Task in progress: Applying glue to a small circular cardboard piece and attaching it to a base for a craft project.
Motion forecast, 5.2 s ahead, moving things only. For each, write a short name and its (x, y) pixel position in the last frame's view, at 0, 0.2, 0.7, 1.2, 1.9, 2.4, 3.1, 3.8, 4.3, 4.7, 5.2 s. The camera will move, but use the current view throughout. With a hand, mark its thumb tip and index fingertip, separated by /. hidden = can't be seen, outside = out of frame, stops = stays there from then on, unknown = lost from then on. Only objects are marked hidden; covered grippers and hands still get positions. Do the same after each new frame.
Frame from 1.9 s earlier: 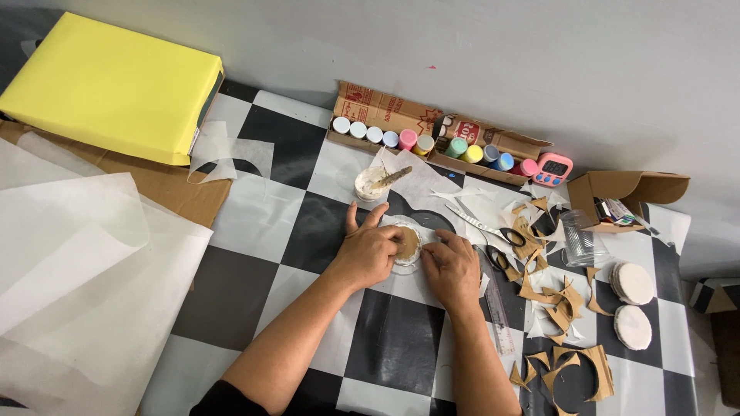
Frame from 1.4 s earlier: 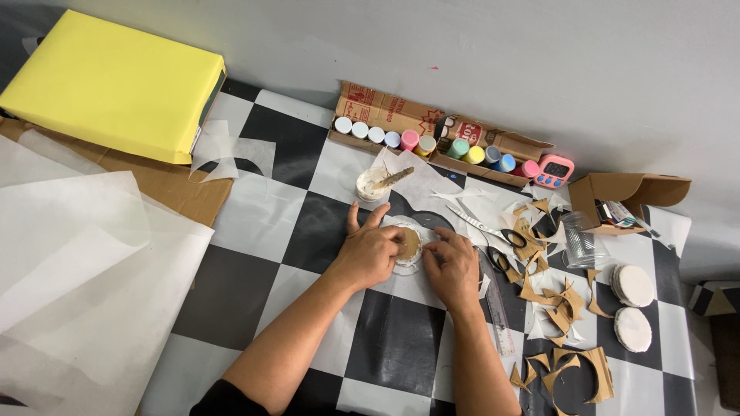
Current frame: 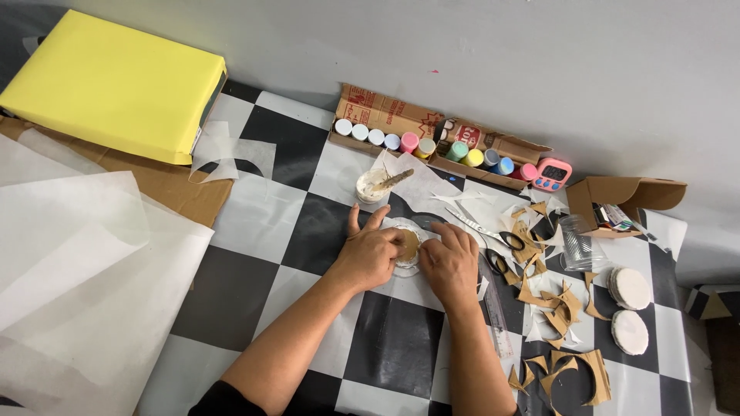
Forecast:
left hand: (392, 258)/(405, 255) (392, 257)/(405, 254) (392, 259)/(404, 256) (392, 258)/(403, 258) (393, 260)/(403, 258) (392, 260)/(405, 256) (388, 246)/(395, 247) (389, 297)/(377, 245) (404, 308)/(391, 250) (392, 290)/(380, 227) (397, 298)/(393, 234)
right hand: (423, 249)/(425, 251) (422, 248)/(424, 250) (442, 256)/(430, 256) (429, 267)/(432, 264) (420, 264)/(419, 265) (428, 269)/(418, 266) (414, 250)/(428, 228) (408, 255)/(408, 250) stops

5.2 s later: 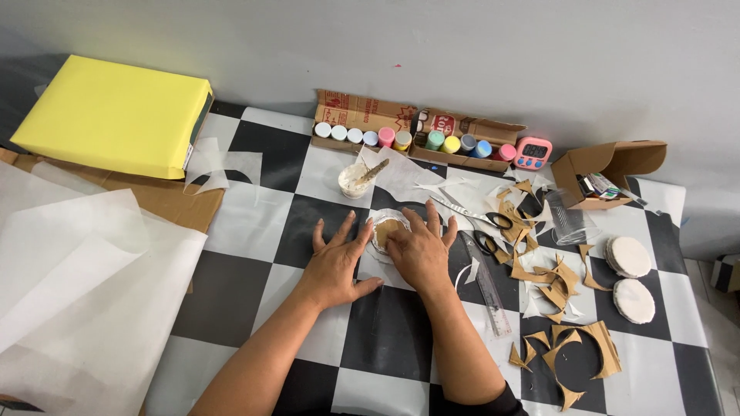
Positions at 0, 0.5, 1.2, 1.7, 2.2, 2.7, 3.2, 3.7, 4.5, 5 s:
left hand: (383, 283)/(372, 221) (392, 279)/(384, 225) (378, 270)/(361, 211) (381, 274)/(370, 215) (388, 287)/(385, 226) (391, 288)/(383, 225) (386, 280)/(366, 213) (379, 273)/(360, 209) (383, 269)/(370, 208) (377, 263)/(365, 205)
right hand: (391, 245)/(392, 239) (391, 243)/(393, 237) (393, 246)/(393, 240) (393, 246)/(392, 239) (391, 245)/(392, 239) (392, 243)/(393, 239) (382, 232)/(390, 235) stops

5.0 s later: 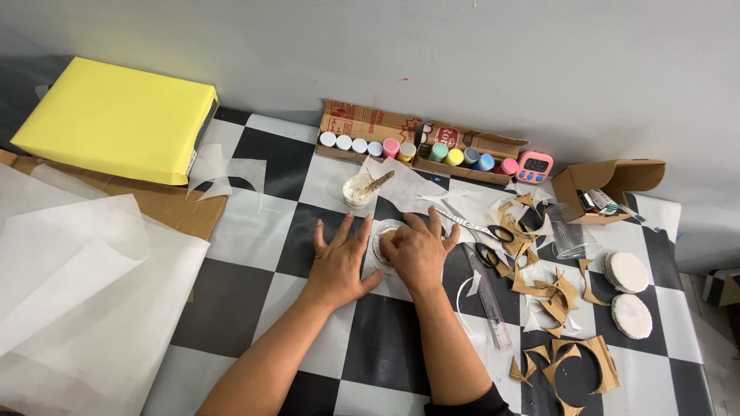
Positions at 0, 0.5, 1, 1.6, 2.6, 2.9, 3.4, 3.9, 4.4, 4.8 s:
left hand: (381, 273)/(371, 216) (385, 277)/(378, 219) (386, 281)/(385, 223) (388, 281)/(388, 228) (391, 271)/(384, 245) (399, 280)/(382, 246) (399, 282)/(381, 246) (396, 273)/(373, 231) (400, 280)/(386, 225) (396, 278)/(375, 215)
right hand: (386, 244)/(394, 245) (387, 243)/(395, 245) (390, 238)/(396, 242) (405, 235)/(411, 239) (389, 254)/(387, 250) (405, 248)/(395, 245) (390, 252)/(386, 251) (389, 253)/(388, 250) stops

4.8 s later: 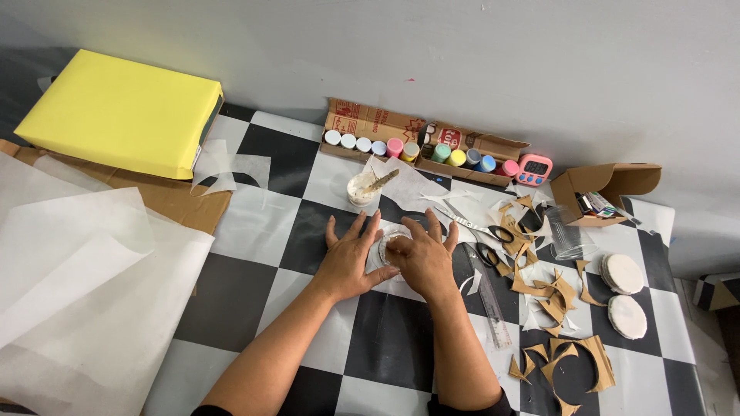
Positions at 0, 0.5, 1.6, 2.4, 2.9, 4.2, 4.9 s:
left hand: (399, 275)/(379, 213) (402, 287)/(396, 225) (397, 272)/(376, 214) (401, 277)/(396, 216) (398, 281)/(402, 221) (403, 274)/(394, 214) (405, 284)/(407, 227)
right hand: (386, 253)/(391, 249) (392, 252)/(392, 250) (399, 253)/(391, 247) (401, 253)/(394, 247) (401, 255)/(394, 249) (410, 256)/(395, 247) (412, 259)/(399, 248)

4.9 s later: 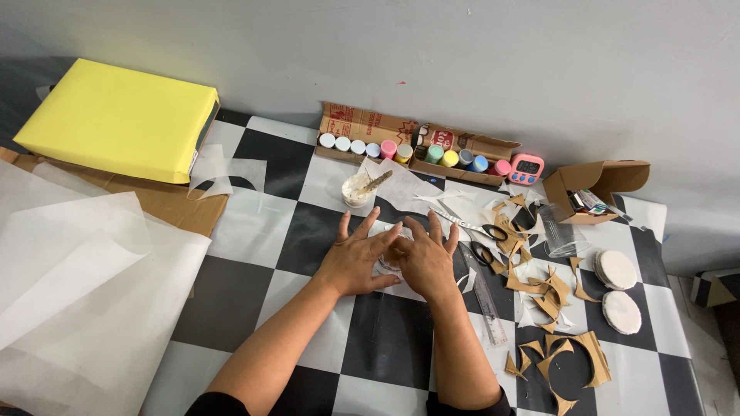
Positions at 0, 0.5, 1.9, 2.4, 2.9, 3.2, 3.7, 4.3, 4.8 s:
cardboard disc with white paper backing: (394, 250) (395, 251) (398, 253) (400, 257) (399, 225) (394, 230) (398, 234) (317, 177) (310, 173)
wooden glue spreader stick: (376, 183) (376, 183) (376, 183) (376, 183) (376, 183) (376, 183) (376, 183) (376, 183) (355, 178)
left hand: (400, 283)/(401, 226) (401, 293)/(411, 239) (385, 238)/(382, 241) (387, 238)/(385, 240) (379, 223)/(368, 204) (377, 225)/(373, 214) (381, 228)/(380, 224) (306, 187)/(308, 187) (300, 180)/(303, 174)
right hand: (407, 258)/(395, 248) (407, 260)/(400, 254) (409, 269)/(402, 259) (411, 274)/(404, 262) (443, 229)/(438, 216) (423, 234)/(416, 224) (422, 229)/(421, 209) (398, 211)/(411, 185) (357, 178)/(361, 177)

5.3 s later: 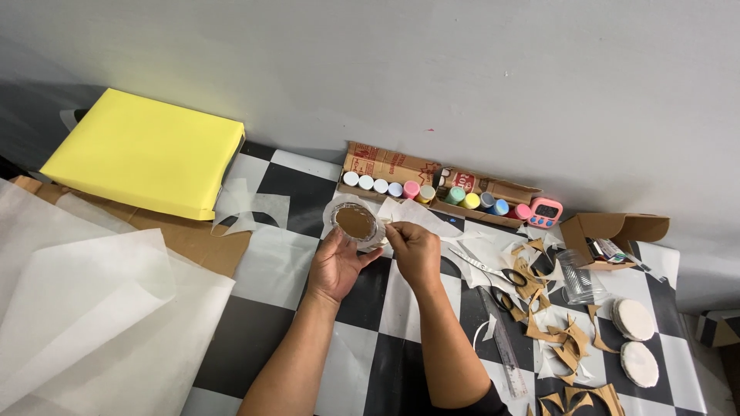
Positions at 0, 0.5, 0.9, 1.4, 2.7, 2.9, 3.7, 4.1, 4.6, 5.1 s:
cardboard disc with white paper backing: (354, 222) (358, 224) (354, 220) (354, 221) (360, 216) (366, 218) (367, 219) stops
wooden glue spreader stick: (387, 230) (395, 235) (430, 228) (407, 235) (395, 225) (396, 226) (389, 224) (388, 224) (377, 226) (377, 226)
left hand: (343, 225)/(347, 214) (346, 227)/(349, 220) (338, 225)/(342, 217) (338, 226)/(339, 219) (350, 227)/(351, 226) (358, 230)/(359, 231) (364, 234)/(364, 239) stops
right hand: (387, 226)/(385, 228) (407, 231)/(405, 234) (463, 232)/(456, 234) (432, 240)/(435, 231) (404, 243)/(412, 232) (401, 242)/(410, 232) (395, 243)/(403, 235) (395, 244)/(403, 236) (385, 248)/(392, 238) (386, 246)/(393, 238)

